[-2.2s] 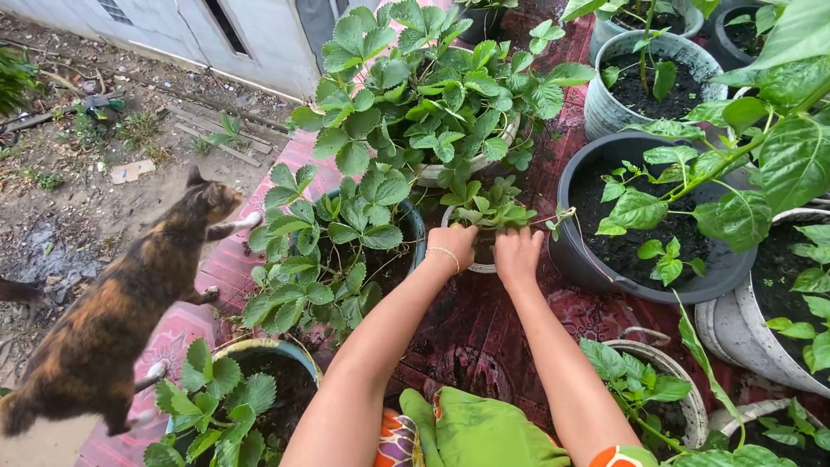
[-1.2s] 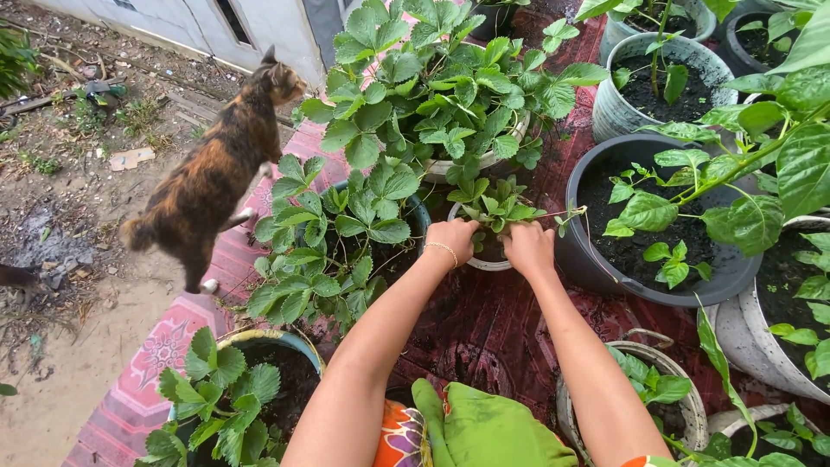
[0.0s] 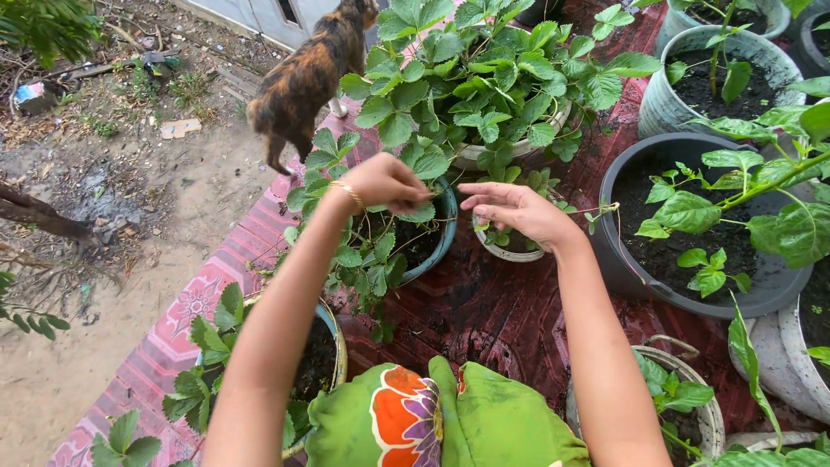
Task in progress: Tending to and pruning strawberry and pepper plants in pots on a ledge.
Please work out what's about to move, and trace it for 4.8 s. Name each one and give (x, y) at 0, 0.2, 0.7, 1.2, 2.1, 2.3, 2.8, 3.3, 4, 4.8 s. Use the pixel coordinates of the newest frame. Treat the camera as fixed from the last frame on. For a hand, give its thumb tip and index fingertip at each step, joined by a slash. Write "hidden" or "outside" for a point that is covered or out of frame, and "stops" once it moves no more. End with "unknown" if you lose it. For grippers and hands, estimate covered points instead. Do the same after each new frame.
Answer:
small withered leaf scrap: (433, 192) (278, 217) hidden hidden hidden hidden hidden hidden hidden hidden
small withered leaf scrap: hidden hidden hidden hidden hidden hidden (545, 227) (497, 199) hidden hidden
left hand: (420, 196)/(422, 196) (282, 214)/(272, 217) (245, 224)/(237, 218) (531, 259)/(530, 268) (500, 235)/(520, 196) (502, 234)/(523, 196) (511, 224)/(527, 204) (502, 209)/(496, 210) (267, 250)/(251, 242) (494, 226)/(491, 220)
right hand: (481, 209)/(467, 195) (518, 222)/(509, 220) (558, 234)/(562, 222) (543, 241)/(556, 230) (550, 226)/(553, 224) (541, 229)/(549, 224) (547, 224)/(553, 228) (504, 200)/(497, 198) (548, 172)/(540, 158) (545, 238)/(555, 231)

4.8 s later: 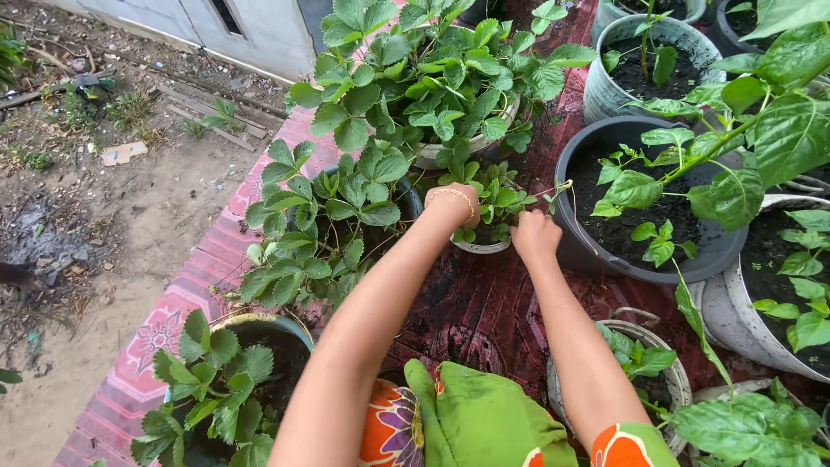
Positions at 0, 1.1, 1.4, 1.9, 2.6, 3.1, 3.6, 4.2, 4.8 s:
left hand: (463, 220)/(460, 215) (448, 204)/(451, 202) (450, 204)/(452, 204) (445, 201)/(446, 190) (246, 256)/(223, 241) (180, 249)/(163, 232) (364, 106)/(352, 96) (454, 201)/(454, 182) (448, 202)/(459, 183)
right hand: (514, 229)/(522, 221) (479, 154)/(485, 157) (484, 154)/(490, 156) (485, 162)/(489, 165) (406, 152)/(409, 150) (240, 222)/(228, 217) (406, 116)/(398, 102) (505, 166)/(496, 158) (475, 202)/(473, 197)

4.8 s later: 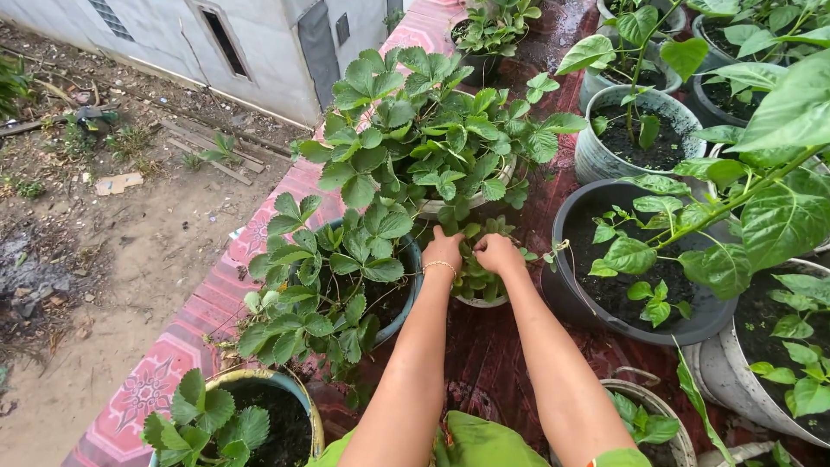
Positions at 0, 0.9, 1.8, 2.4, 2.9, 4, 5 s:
left hand: (451, 254)/(462, 235) (456, 252)/(472, 234) (456, 252)/(455, 236) (458, 250)/(457, 235) (474, 221)/(468, 223) (450, 301)/(444, 305) (460, 293)/(461, 303)
right hand: (478, 255)/(477, 249) (478, 259)/(476, 248) (484, 238)/(499, 234) (476, 233)/(479, 232) (479, 226)/(481, 223) (487, 247)/(482, 236) (484, 254)/(472, 256)

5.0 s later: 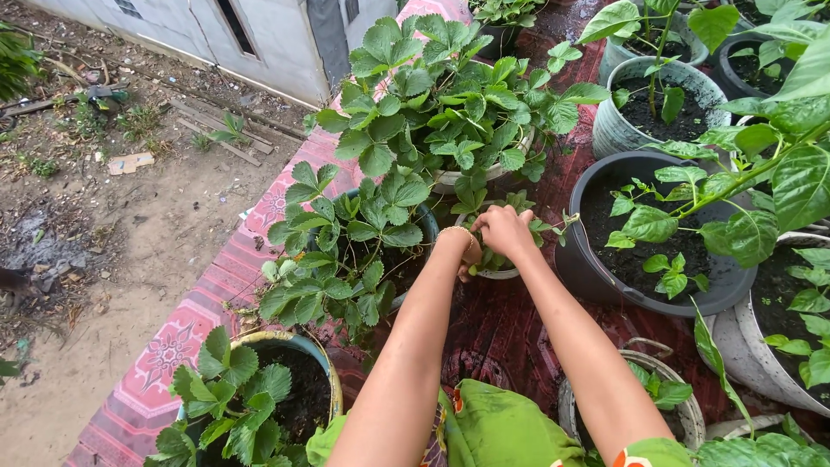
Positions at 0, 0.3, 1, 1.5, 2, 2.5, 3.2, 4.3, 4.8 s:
left hand: (464, 266)/(465, 276) (463, 265)/(460, 274) (462, 255)/(489, 246) (460, 253)/(491, 246) (466, 253)/(488, 242) (467, 255)/(494, 238) (459, 254)/(487, 243) stops
right hand: (488, 225)/(476, 228) (503, 233)/(502, 225) (499, 241)/(496, 229) (504, 240)/(488, 233) (507, 244)/(502, 232) (515, 235)/(519, 234) stops

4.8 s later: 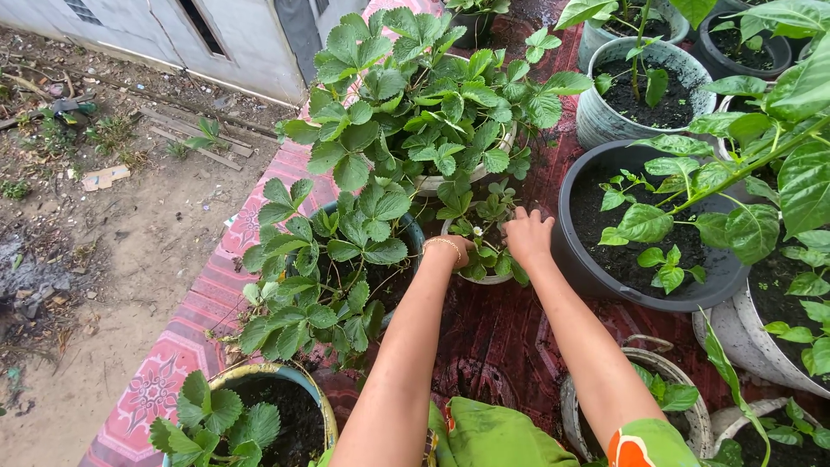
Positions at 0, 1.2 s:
left hand: (452, 262)/(477, 247) (462, 247)/(475, 233)
right hand: (509, 240)/(507, 233) (489, 271)/(484, 264)

